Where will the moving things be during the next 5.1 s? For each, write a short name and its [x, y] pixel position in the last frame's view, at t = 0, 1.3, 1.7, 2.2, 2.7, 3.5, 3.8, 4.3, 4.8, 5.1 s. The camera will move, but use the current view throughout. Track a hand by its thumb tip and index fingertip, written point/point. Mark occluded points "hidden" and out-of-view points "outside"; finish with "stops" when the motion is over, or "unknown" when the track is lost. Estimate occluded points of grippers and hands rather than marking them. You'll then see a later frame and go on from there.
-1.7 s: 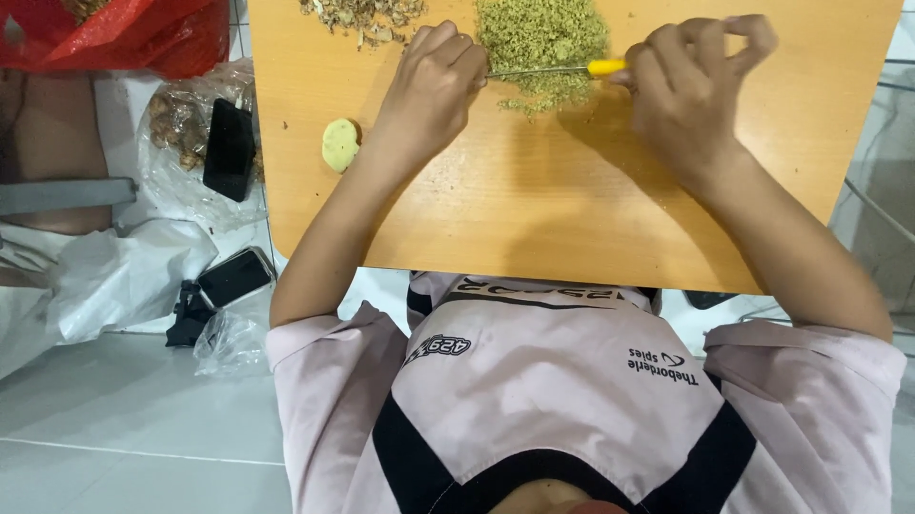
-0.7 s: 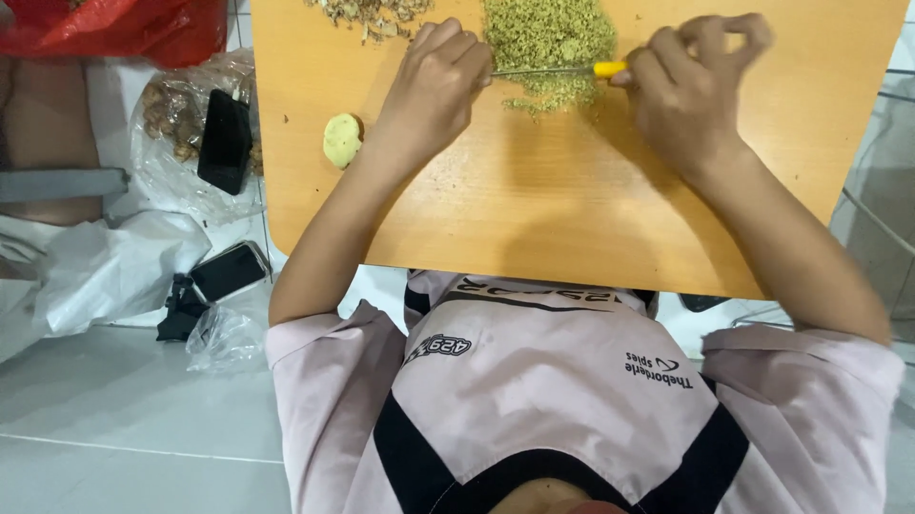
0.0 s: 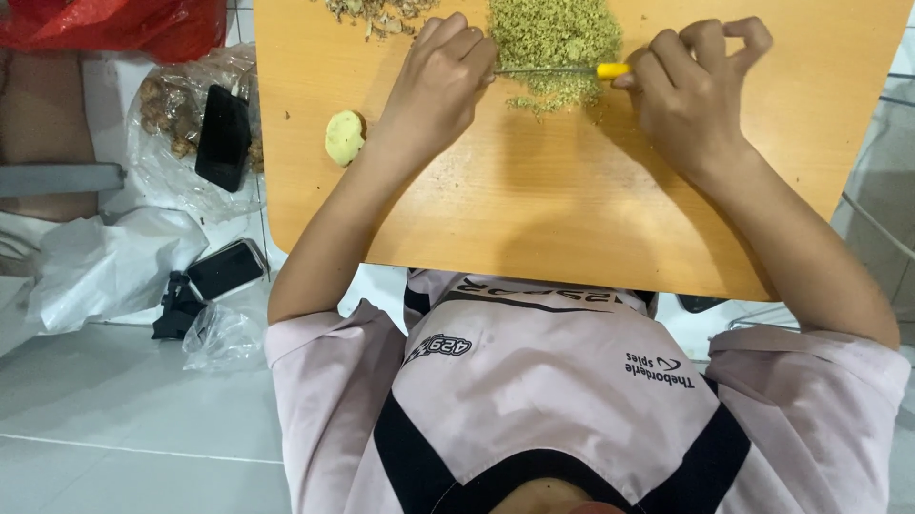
left hand: [464, 61]/[476, 81] [483, 62]/[486, 69] [492, 63]/[492, 73] [498, 66]/[499, 72] [498, 59]/[497, 76] [500, 56]/[498, 69] [495, 57]/[495, 71] stops
right hand: [613, 59]/[650, 74] [613, 60]/[634, 65] [625, 57]/[649, 61] [627, 57]/[654, 66] [618, 60]/[648, 69] [629, 53]/[653, 58] [625, 56]/[651, 62] stops

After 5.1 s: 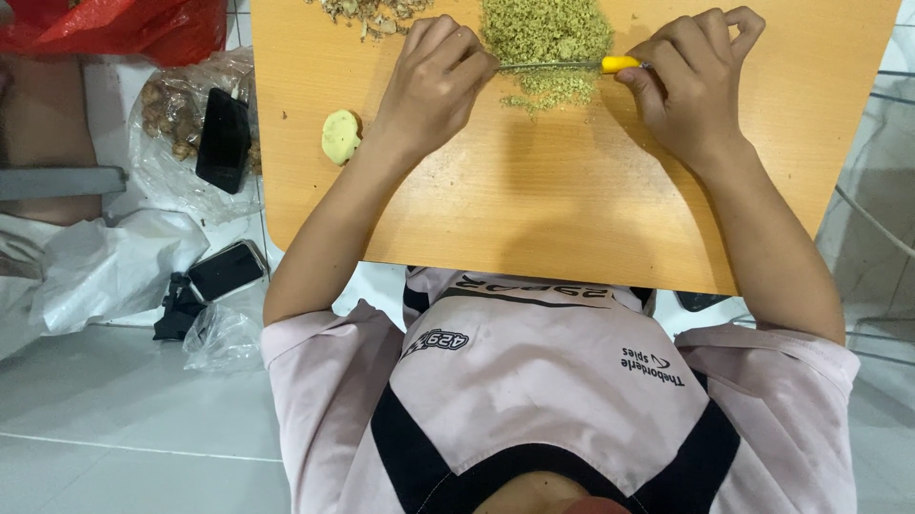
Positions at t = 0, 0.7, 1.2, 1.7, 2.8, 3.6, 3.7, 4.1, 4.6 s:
right hand: [611, 53]/[639, 61] [610, 56]/[633, 65] [619, 53]/[639, 65] [616, 42]/[642, 61] [625, 39]/[645, 68] [628, 32]/[649, 59] [613, 38]/[651, 64] [620, 42]/[656, 59] [624, 29]/[652, 58]

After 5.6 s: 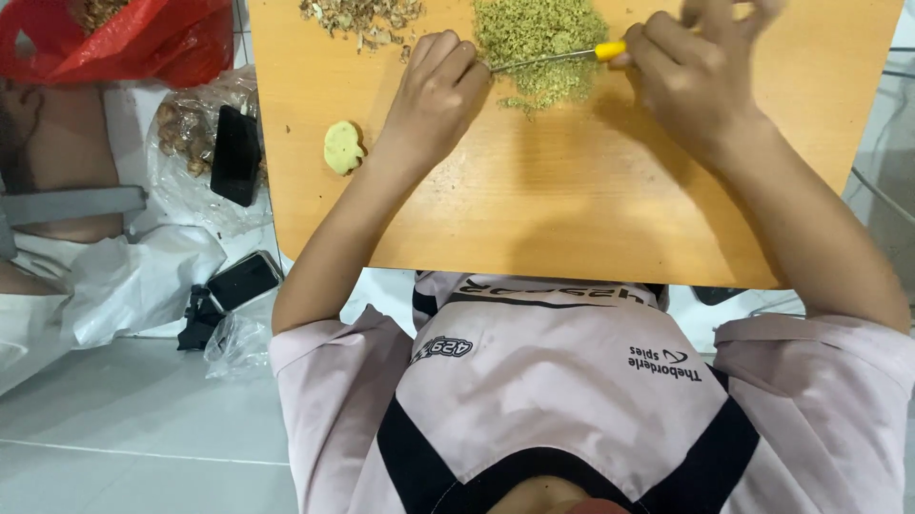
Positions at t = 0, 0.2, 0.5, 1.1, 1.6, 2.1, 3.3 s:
yellow-handled knife: [586, 54] [585, 55] [589, 48] [583, 46] [581, 42] [579, 46] [579, 34]
left hand: [479, 61]/[474, 82] [482, 60]/[475, 81] [478, 59]/[480, 75] [461, 55]/[470, 80] [452, 61]/[467, 80] [443, 64]/[466, 80] [464, 58]/[466, 80]
right hand: [608, 32]/[638, 48] [624, 21]/[652, 53] [613, 22]/[641, 44] [605, 16]/[637, 29] [601, 34]/[645, 41] [620, 19]/[637, 47] outside/[636, 31]

